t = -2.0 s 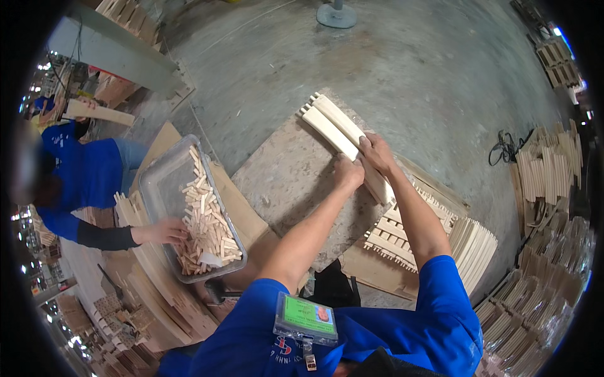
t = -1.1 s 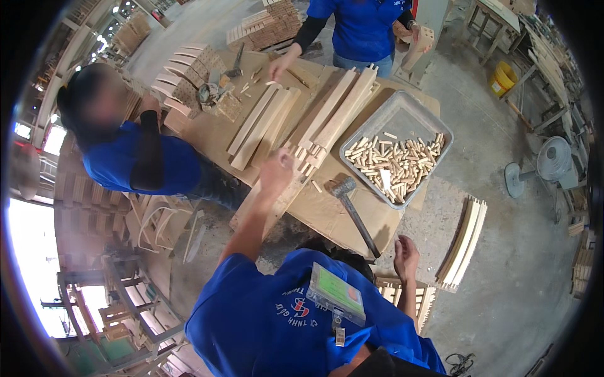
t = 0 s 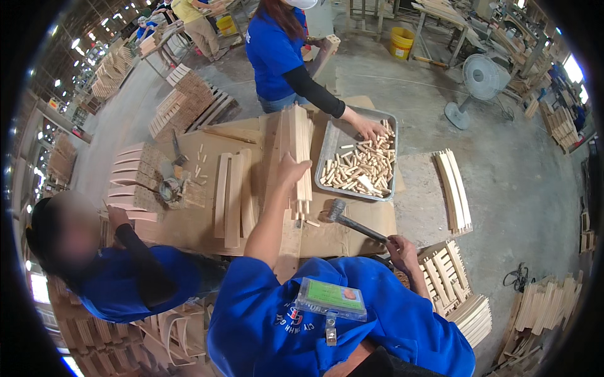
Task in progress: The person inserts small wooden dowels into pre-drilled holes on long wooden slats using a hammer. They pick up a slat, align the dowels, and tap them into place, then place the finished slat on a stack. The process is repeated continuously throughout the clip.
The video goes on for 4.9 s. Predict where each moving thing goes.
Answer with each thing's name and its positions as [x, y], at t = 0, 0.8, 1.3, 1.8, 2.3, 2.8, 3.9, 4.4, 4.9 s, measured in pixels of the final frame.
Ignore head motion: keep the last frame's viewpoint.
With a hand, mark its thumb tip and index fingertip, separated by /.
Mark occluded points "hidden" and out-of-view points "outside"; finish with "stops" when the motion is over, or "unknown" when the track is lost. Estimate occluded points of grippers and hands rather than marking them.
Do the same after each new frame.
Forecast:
black rubber mallet: [357, 224] [354, 226] [366, 228] [373, 252] [373, 252] [373, 252] [373, 252] [354, 227] [371, 242]
pair of curved wooden slats with dowels: [300, 158] [289, 175] [314, 191] [316, 202] [321, 214] [329, 200] [300, 193] [308, 212] [320, 208]
left hand: [310, 163]/[292, 153] [325, 213]/[313, 197] [334, 219]/[327, 203] [334, 224]/[329, 206] [328, 231]/[322, 212] [309, 195]/[319, 186] [324, 224]/[325, 199] [329, 229]/[325, 205] [342, 222]/[336, 198]
right hand: [388, 244]/[389, 237] [354, 236]/[358, 233] [367, 243]/[371, 230] [326, 222]/[322, 196] [334, 239]/[334, 211] [356, 231]/[354, 211] [328, 236]/[321, 208] [350, 233]/[350, 213] [362, 238]/[362, 234]

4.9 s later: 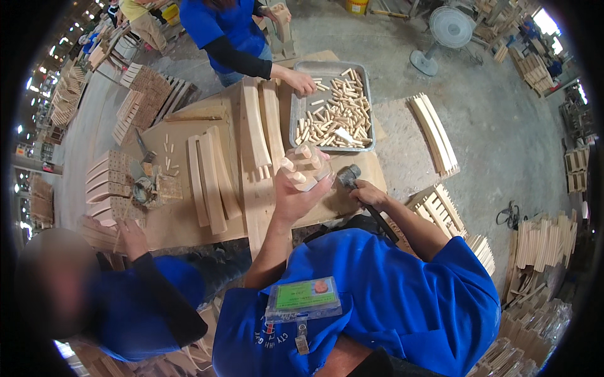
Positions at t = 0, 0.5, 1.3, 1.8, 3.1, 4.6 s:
black rubber mallet: [362, 196] [470, 92] [380, 136] [419, 79] [436, 119] [396, 86]
pair of curved wooden slats with dowels: [304, 168] [319, 156] [306, 160] [321, 168] [345, 157] [328, 159]
left hand: [330, 178]/[319, 154] [337, 163]/[320, 136] [330, 168]/[310, 138] [341, 174]/[324, 143] [353, 170]/[337, 134] [340, 171]/[331, 143]
right hand: [351, 194]/[350, 190] [448, 123]/[432, 114] [393, 155]/[390, 137] [402, 127]/[396, 103] [434, 144]/[425, 124] [383, 135]/[391, 129]

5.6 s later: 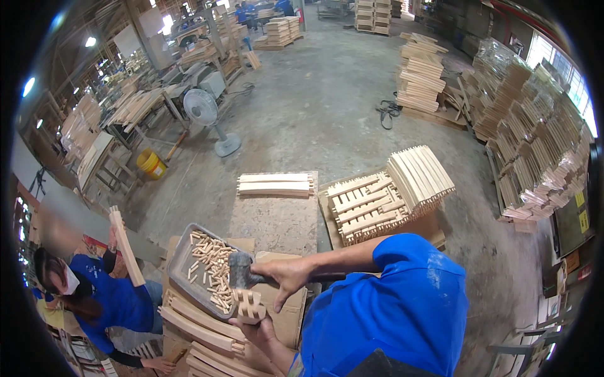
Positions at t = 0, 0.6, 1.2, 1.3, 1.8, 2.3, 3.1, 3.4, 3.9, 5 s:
black rubber mallet: [260, 274] [224, 311] [203, 260] [184, 247] [165, 276] [201, 312] [268, 285] [259, 308] hidden [272, 295]
pair of curved wooden slats with dowels: [249, 307] [237, 338] [240, 301] [242, 303] [243, 293] [249, 296] [230, 330] [203, 310] [263, 282] [274, 196]
left hand: [227, 314]/[234, 299] [258, 336]/[256, 330] [241, 309]/[227, 308] [241, 310]/[225, 310] [241, 307]/[225, 307] [244, 306]/[223, 306] [240, 321]/[228, 325] [232, 316]/[215, 318] [267, 271]/[255, 260] [289, 295]/[278, 295]
right hand: [277, 311]/[247, 279] [247, 338]/[215, 314] [207, 282]/[206, 279] [186, 276]/[187, 271] [188, 315]/[185, 308] [206, 322]/[206, 309] [276, 292]/[272, 286] [272, 311]/[266, 307] [280, 257]/[273, 252] [277, 220]/[271, 207]

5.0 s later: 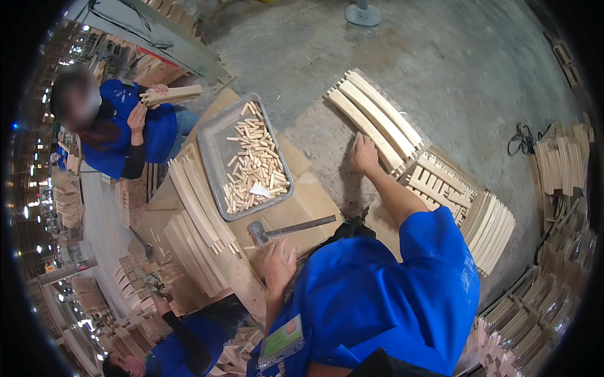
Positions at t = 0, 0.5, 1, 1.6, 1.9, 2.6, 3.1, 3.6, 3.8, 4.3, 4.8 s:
black rubber mallet: [281, 230] [281, 230] [281, 230] [281, 230] [281, 230] [281, 230] [281, 228] [311, 228] [323, 204] [174, 304] [157, 303]
pair of curved wooden slats with dowels: [192, 205] [192, 205] [192, 205] [192, 205] [192, 205] [186, 201] [178, 247] [187, 244] [206, 237] [210, 253] [226, 265]
left hand: [294, 250]/[285, 240] [296, 256]/[288, 247] [292, 260]/[285, 252] [283, 257]/[276, 249] [242, 248]/[237, 245] [204, 209]/[198, 212] [207, 249]/[203, 244] [223, 249]/[215, 241] [240, 249]/[230, 236] [236, 252]/[219, 239] [249, 258]/[219, 245]
right hand: [351, 151]/[358, 133] [379, 145]/[379, 129] [382, 137]/[386, 126] [398, 160]/[413, 161] [399, 157]/[399, 156] [359, 182]/[361, 174] [292, 232]/[284, 221] [310, 232]/[312, 227] [323, 212]/[325, 197] [189, 306]/[203, 286] [189, 315]/[185, 290]

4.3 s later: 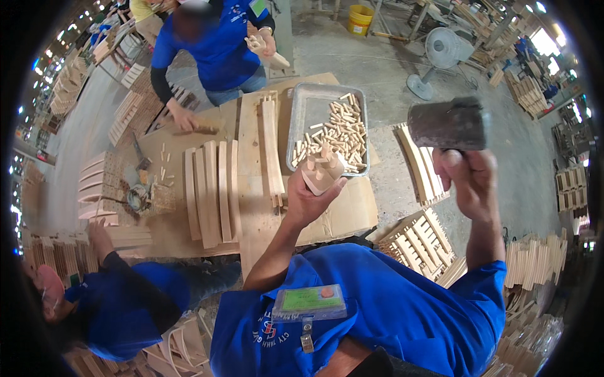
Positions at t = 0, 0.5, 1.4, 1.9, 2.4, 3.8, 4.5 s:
black rubber mallet: [449, 137] [439, 125] [457, 115] [469, 92] [513, 107] [457, 113] [443, 95]
pair of curved wooden slats with dowels: [322, 170] [338, 188] [343, 180] [340, 180] [336, 172] [345, 175] [339, 176]
left hand: [342, 184]/[329, 165] [356, 193]/[341, 166] [356, 188]/[345, 172] [352, 188]/[343, 173] [352, 184]/[338, 159] [349, 186]/[336, 161] [349, 184]/[337, 164]
right hand: [454, 146]/[443, 146] [445, 155]/[433, 141] [452, 143]/[438, 136] [452, 128]/[435, 109] [481, 141]/[459, 118] [403, 164]/[392, 150] [413, 132]/[413, 131]

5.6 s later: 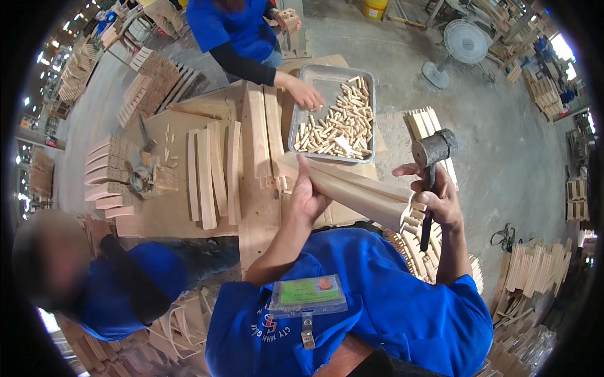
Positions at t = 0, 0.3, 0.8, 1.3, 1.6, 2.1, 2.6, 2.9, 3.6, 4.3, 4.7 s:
black rubber mallet: [431, 172] [395, 173] [360, 145] [429, 74] [374, 121] [397, 137] [430, 132] [404, 160] [493, 158] [393, 177] [390, 190]
pair of curved wooden slats with dowels: [349, 190] [349, 194] [332, 169] [320, 157] [327, 152] [341, 155] [344, 158] [351, 158] [348, 175] [353, 186] [349, 183]
left hand: [299, 155]/[324, 155] [312, 172]/[347, 168] [317, 193]/[307, 177] [344, 164]/[330, 144] [344, 160]/[329, 137] [351, 158]/[330, 137] [352, 159]/[327, 139] [355, 164]/[335, 139] [356, 176]/[335, 152] [357, 189]/[344, 163] [355, 187]/[335, 162]
right hand: [425, 202]/[412, 162] [386, 233]/[370, 161] [329, 189]/[342, 149] [419, 101]/[410, 112] [384, 147]/[383, 136] [401, 164]/[401, 155] [427, 157]/[423, 142] [401, 181]/[408, 168] [492, 165]/[474, 158] [396, 195]/[405, 196] [390, 216]/[396, 206]

